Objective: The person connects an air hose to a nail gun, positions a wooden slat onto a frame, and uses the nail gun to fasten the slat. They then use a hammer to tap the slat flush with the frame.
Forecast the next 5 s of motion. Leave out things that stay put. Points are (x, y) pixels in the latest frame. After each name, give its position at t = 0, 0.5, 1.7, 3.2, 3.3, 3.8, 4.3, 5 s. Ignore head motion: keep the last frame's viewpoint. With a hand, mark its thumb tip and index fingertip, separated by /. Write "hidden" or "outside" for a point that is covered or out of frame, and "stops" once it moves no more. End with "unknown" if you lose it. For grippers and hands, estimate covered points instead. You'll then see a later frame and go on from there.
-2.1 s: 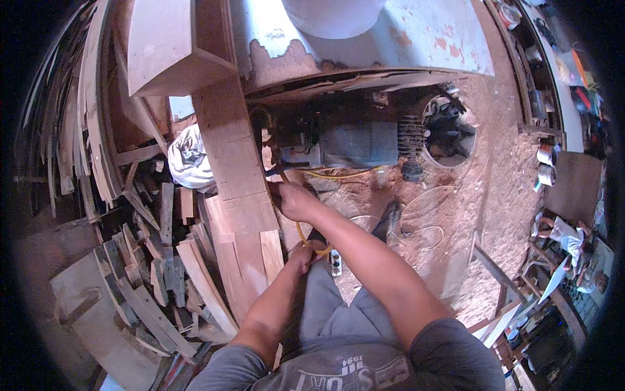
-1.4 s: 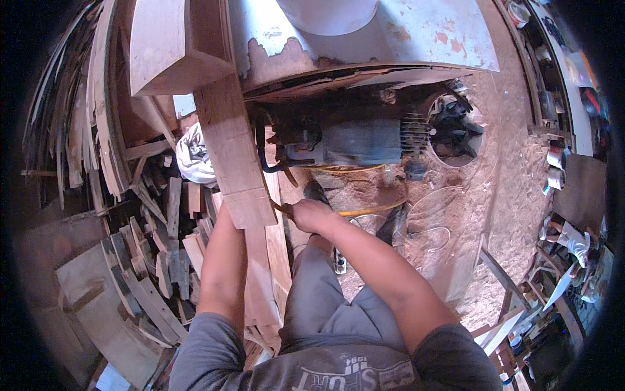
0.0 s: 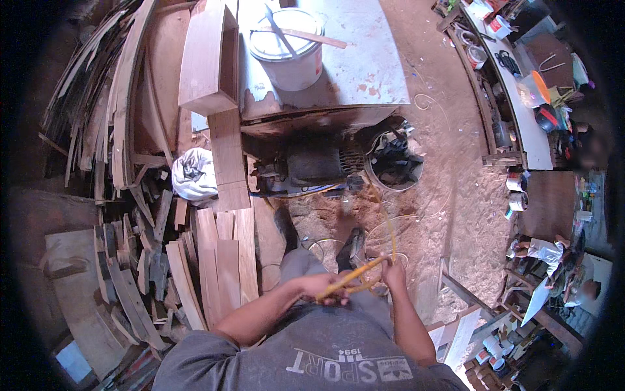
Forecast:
yellow air hose: (359, 272) (399, 252) (359, 251) (387, 226) (401, 209) (452, 254) (447, 291) (457, 265)
left hand: (346, 294)/(356, 289) (368, 325)/(371, 324) (243, 203)/(249, 201) (288, 271)/(282, 260) (308, 274)/(303, 267) (451, 269)/(439, 266) outside/(448, 378) (390, 147)/(397, 153)
right hand: (381, 261)/(392, 260) (422, 250)/(421, 248) (434, 280)/(434, 277) (464, 264)/(459, 261) (468, 265)/(462, 264) (432, 270)/(424, 271) (436, 274)/(425, 266) (468, 298)/(460, 279)

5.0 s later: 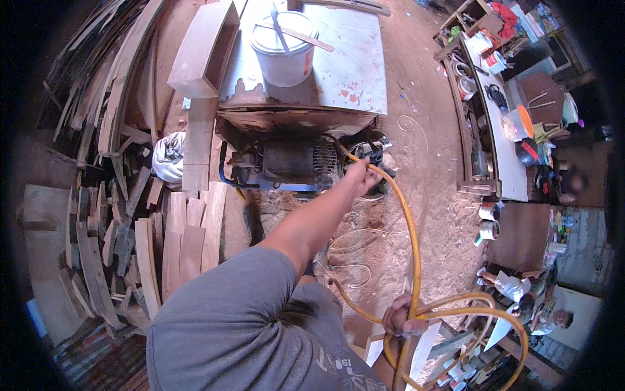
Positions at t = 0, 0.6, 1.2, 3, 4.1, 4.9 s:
yellow air hose: (416, 274) (397, 254) (382, 234) (362, 318) (283, 378) outside
left hand: (366, 156)/(371, 163) (251, 167)/(252, 167) (227, 168)/(233, 171) (329, 364)/(330, 365) (406, 367)/(407, 371) (325, 375)/(317, 383)
right hand: (425, 305)/(418, 287) (437, 310)/(431, 297) (421, 288)/(414, 279) outside (280, 389)/(281, 384) outside

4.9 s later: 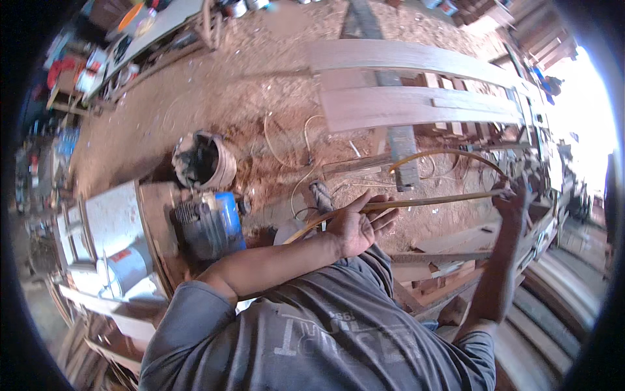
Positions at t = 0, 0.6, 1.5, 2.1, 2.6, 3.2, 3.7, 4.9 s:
yellow air hose: (430, 200) (378, 199) (427, 201) (461, 258) (410, 249) (406, 218) (364, 183) hidden
left hand: (372, 192)/(387, 199) (374, 189)/(391, 197) (301, 205)/(303, 210) (378, 249)/(363, 255) (245, 207)/(234, 212) (331, 196)/(333, 188) (283, 216)/(278, 206) (289, 274)/(293, 271)
right hand: (525, 171)/(511, 168) (541, 149)/(533, 150) (526, 212)/(520, 206) (565, 277)/(568, 271) (559, 262)/(556, 252) (512, 244)/(509, 244) (376, 237)/(375, 234) (248, 197)/(247, 193)

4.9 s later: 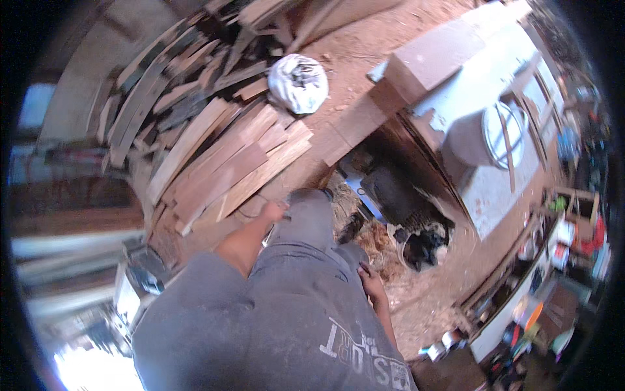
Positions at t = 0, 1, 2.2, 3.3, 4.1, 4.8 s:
white power strip: (279, 234) (279, 234) (296, 260) (305, 269) (270, 293) (252, 318)
left hand: (285, 206)/(284, 207) (306, 271)/(304, 272) (296, 245)/(299, 246) (293, 268)/(297, 265) (265, 294)/(269, 286) (241, 314)/(246, 308)
right hand: (361, 270)/(364, 264) (354, 251)/(352, 240) (351, 262)/(356, 250) (291, 257)/(294, 259) (282, 304)/(282, 291) (238, 263)/(243, 265)

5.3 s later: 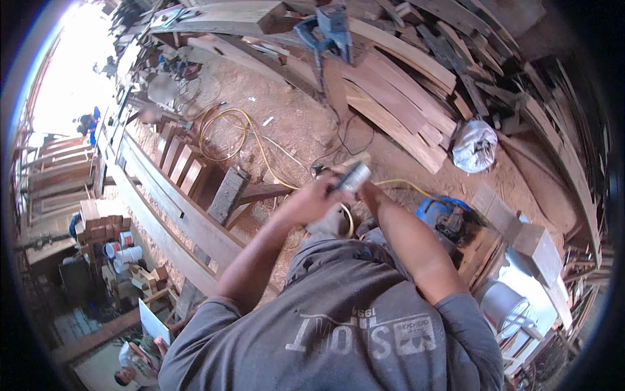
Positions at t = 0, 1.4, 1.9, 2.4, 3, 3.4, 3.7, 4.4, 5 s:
white power strip: (350, 183) (363, 188) (445, 174) (368, 190) (388, 200) (404, 217) (410, 215) (415, 156) (373, 183)
black power cord of the air compressor: hidden hidden hidden (437, 236) (438, 251) (430, 240) (411, 206) (412, 205) (429, 203)
left hand: (353, 194)/(341, 177) (373, 198)/(358, 179) (438, 193)/(442, 161) (373, 198)/(369, 184) (392, 210)/(388, 192) (403, 230)/(413, 197) (417, 223)/(414, 194) (431, 143)/(424, 141) (381, 187)/(377, 186)
right hand: (326, 177)/(322, 179) (402, 217)/(401, 212) (431, 243)/(430, 242) (445, 234)/(443, 234) (440, 260)/(440, 264) (427, 255)/(433, 249) (379, 245)/(388, 237) (396, 298)/(398, 300) (409, 269)/(417, 264)

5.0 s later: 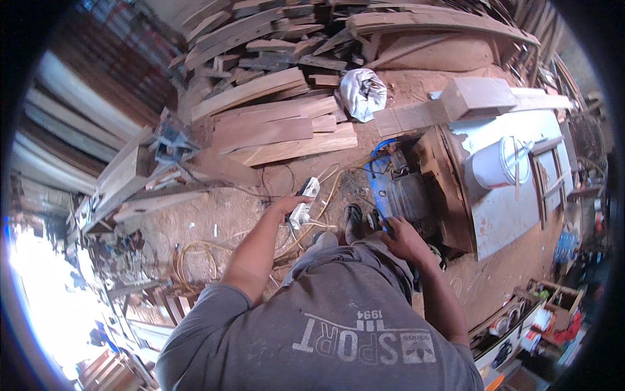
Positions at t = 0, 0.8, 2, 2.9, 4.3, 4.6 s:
white power strip: (305, 202) (313, 219) (323, 216) (322, 215) (326, 158) (313, 164)
black power cord of the air compressor: (344, 174) (301, 182) (320, 156) (326, 158) (320, 127) (302, 145)
left hand: (312, 200)/(310, 201) (305, 205)/(318, 220) (320, 200)/(328, 215) (317, 206)/(325, 216) (329, 264)/(327, 272) (325, 257)/(335, 267)
right hand: (381, 232)/(387, 221) (315, 215)/(315, 204) (327, 217)/(326, 198) (328, 220)/(331, 214) (326, 162)/(331, 152) (324, 181)/(324, 174)

